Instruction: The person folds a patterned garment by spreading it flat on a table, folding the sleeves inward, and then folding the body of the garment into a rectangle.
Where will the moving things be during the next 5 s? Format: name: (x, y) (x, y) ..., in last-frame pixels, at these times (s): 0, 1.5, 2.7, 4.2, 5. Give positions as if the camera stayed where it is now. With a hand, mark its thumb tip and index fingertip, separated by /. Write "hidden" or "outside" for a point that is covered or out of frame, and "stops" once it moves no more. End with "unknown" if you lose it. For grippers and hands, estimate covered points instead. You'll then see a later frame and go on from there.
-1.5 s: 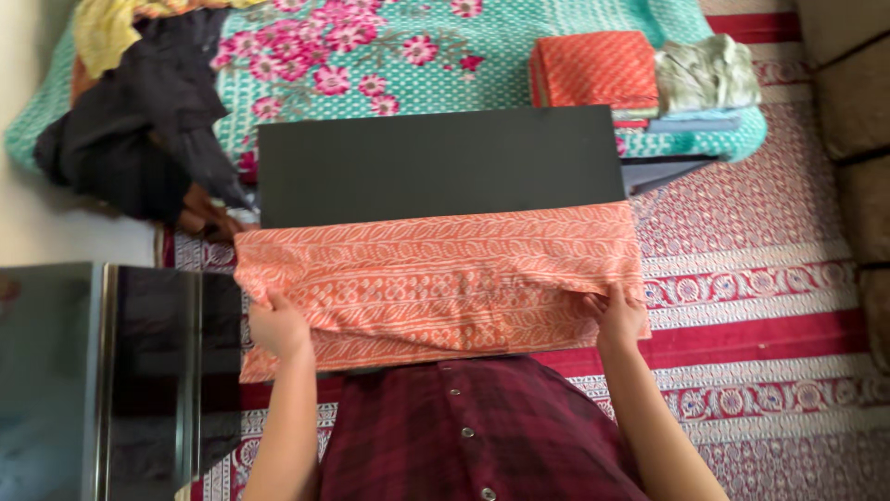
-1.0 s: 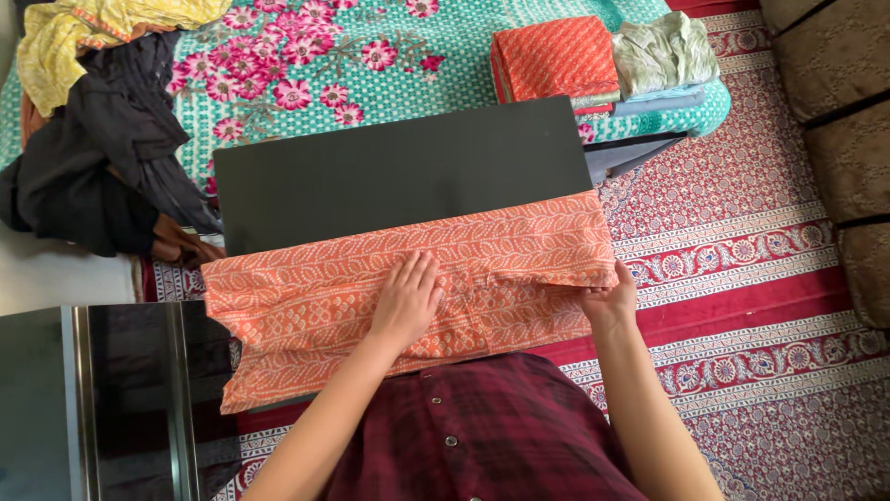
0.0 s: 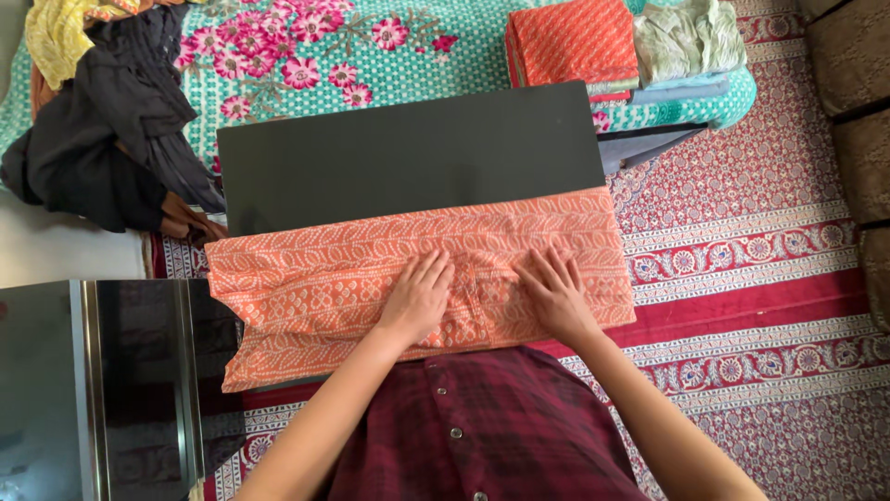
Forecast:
orange patterned garment: (421, 285) (410, 315) (369, 325) (426, 307) (432, 294)
left hand: (449, 291)/(451, 262) (277, 268)/(235, 263) (227, 281)/(238, 268) (278, 251)/(281, 251) (277, 248)/(274, 251)
right hand: (535, 296)/(521, 270) (495, 273)/(502, 239) (397, 365)/(408, 350) (558, 282)/(541, 270) (557, 243)/(565, 241)

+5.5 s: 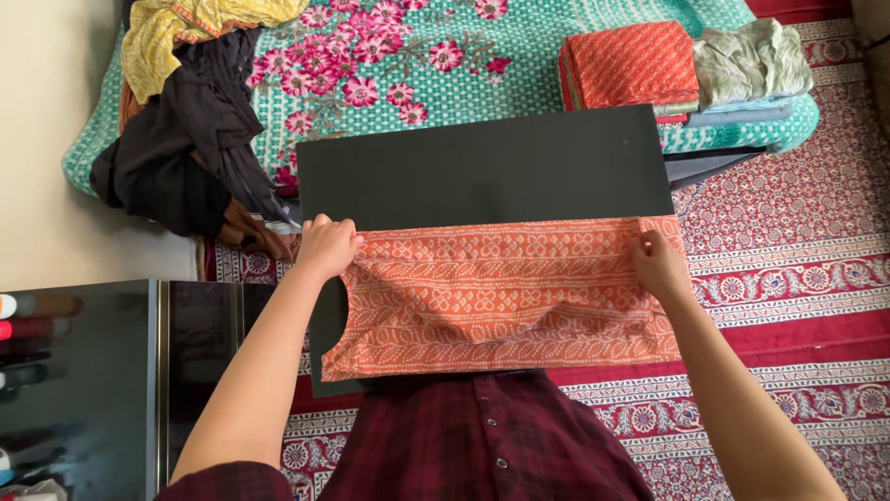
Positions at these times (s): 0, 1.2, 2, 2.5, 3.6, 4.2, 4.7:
orange patterned garment: (506, 296) (507, 298) (516, 306) (502, 286) (501, 273) stops
left hand: (360, 239)/(348, 242) (354, 237)/(340, 240) (390, 275)/(362, 246) (442, 343)/(422, 305) (323, 359)/(313, 344) (399, 301)/(384, 293) (414, 317)/(403, 303)
right hand: (630, 240)/(640, 240) (447, 362)/(437, 320) (427, 364)/(420, 320) (574, 302)/(594, 269) (563, 290)/(572, 254) (443, 294)/(439, 269) (458, 265)/(454, 253)

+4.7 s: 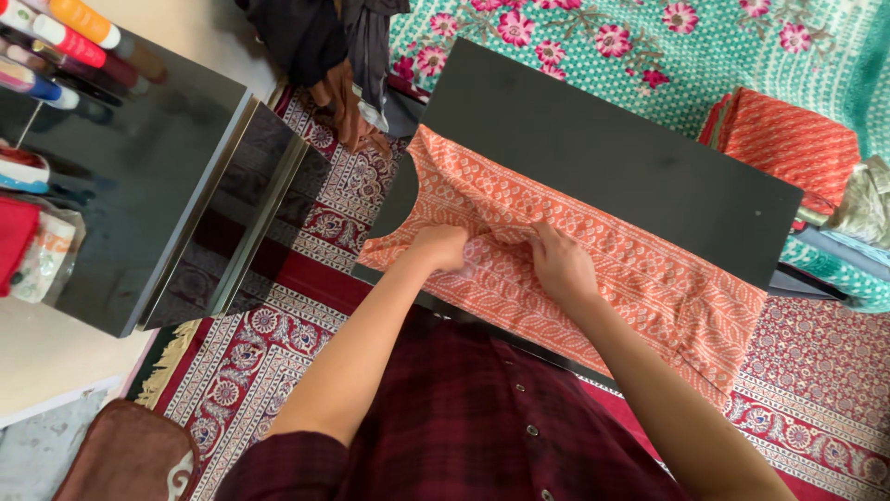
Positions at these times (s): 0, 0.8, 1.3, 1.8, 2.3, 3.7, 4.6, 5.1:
orange patterned garment: (563, 267) (565, 269) (566, 268) (565, 270) (561, 268) (522, 240) stops
left hand: (460, 266)/(455, 249) (476, 278)/(458, 259) (476, 286)/(470, 272) (463, 290)/(461, 265) (406, 271)/(390, 248) (357, 223)/(341, 233) (410, 252)/(421, 262) (452, 267)/(460, 281)
right hand: (535, 237)/(535, 226) (508, 259)/(517, 234) (554, 218)/(541, 203) (556, 254)/(559, 219) (546, 251)/(552, 228) (557, 230)/(567, 197) (560, 226)/(570, 194) (532, 196)/(518, 173)

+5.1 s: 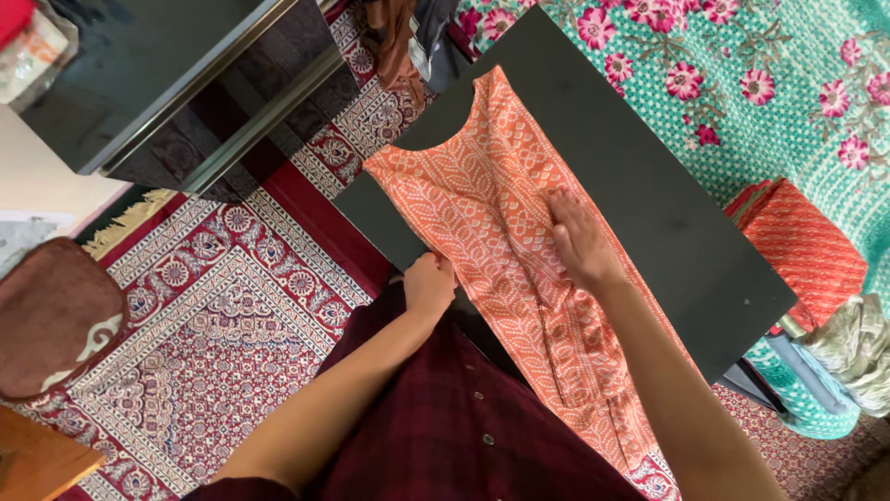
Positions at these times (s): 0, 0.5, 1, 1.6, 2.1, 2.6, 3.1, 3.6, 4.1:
left hand: (447, 256)/(448, 272) (468, 271)/(469, 291) (461, 280)/(465, 297) (485, 307)/(485, 325) (514, 349)/(511, 364) (537, 390)/(532, 404) (516, 367)/(509, 388) (438, 225)/(433, 243) (426, 224)/(422, 229)
right hand: (560, 225)/(555, 195) (574, 220)/(567, 190) (589, 230)/(587, 197) (604, 247)/(609, 212) (607, 250)/(613, 212) (608, 252)/(612, 213) (604, 251)/(609, 213) stops

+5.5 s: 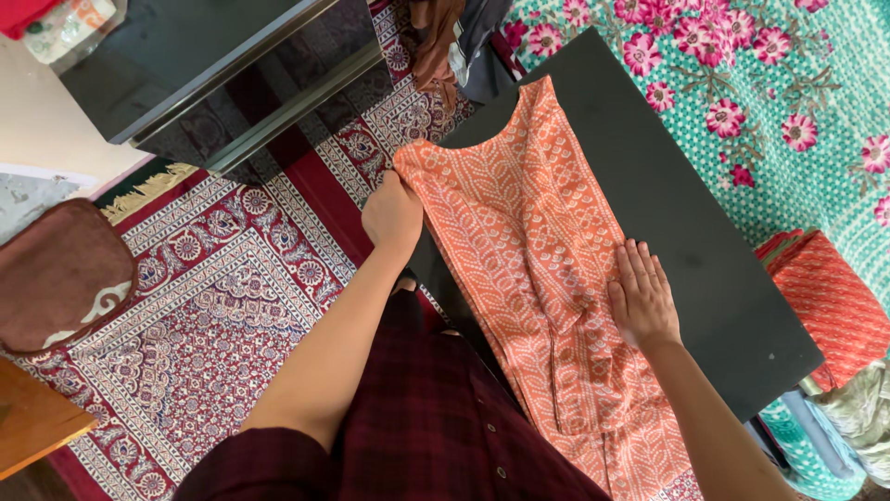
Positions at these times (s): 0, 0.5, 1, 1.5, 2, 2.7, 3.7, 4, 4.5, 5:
orange patterned garment: (548, 284) (548, 284) (556, 289) (562, 296) (563, 298) (568, 323) (562, 324) (560, 318) (556, 304) (572, 314)
left hand: (406, 184)/(398, 189) (402, 172)/(403, 166) (419, 191)/(427, 183) (420, 185)/(426, 178) (483, 246)/(484, 234) (528, 255)/(523, 261) (543, 285)/(566, 246) (536, 272)/(559, 230) (520, 249)/(539, 206) (515, 237)/(533, 195)
right hand: (614, 282)/(624, 246) (614, 285)/(625, 249) (606, 320)/(626, 291) (593, 333)/(610, 300) (581, 423)/(584, 426) (627, 452)/(622, 446) (597, 374)/(635, 376) (569, 338)/(606, 332) (574, 330)/(592, 326) (700, 400)/(734, 403)

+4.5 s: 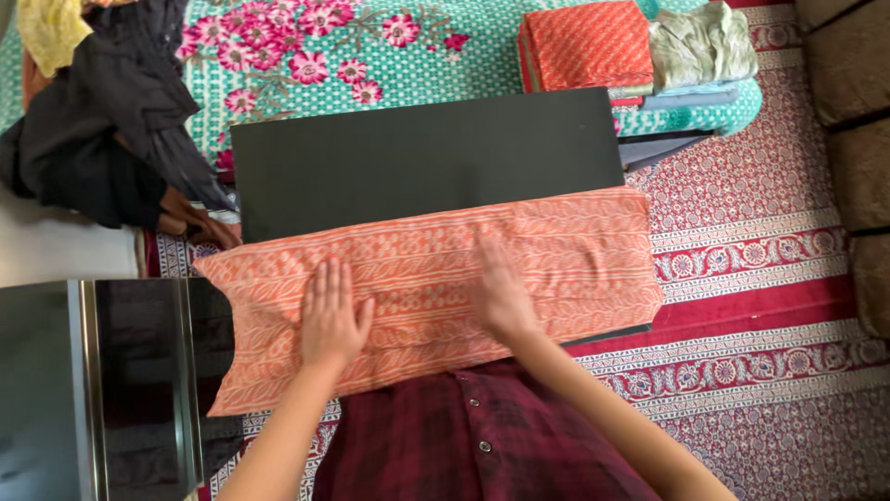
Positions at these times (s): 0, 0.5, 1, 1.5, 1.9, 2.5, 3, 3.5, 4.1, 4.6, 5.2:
orange patterned garment: (438, 292) (454, 284) (451, 284) (459, 290) (457, 292) (444, 290) (440, 290) (439, 296) (445, 301) (442, 299) (438, 298)
left hand: (369, 299)/(342, 262) (357, 297)/(330, 261) (355, 299)/(328, 263) (358, 302)/(329, 264) (363, 304)/(335, 267) (394, 289)/(366, 252) (393, 286)/(367, 249) (392, 295)/(365, 257) (415, 296)/(388, 258) (415, 277)/(399, 248) (455, 266)/(438, 231)
right hand: (472, 287)/(480, 268) (592, 216)/(612, 188) (579, 210)/(597, 182) (459, 290)/(469, 250) (549, 264)/(574, 236) (579, 258)/(606, 232) (578, 257)/(606, 230) (579, 262)/(605, 235) (472, 265)/(492, 229) (463, 265)/(481, 228) (466, 263)/(483, 227)

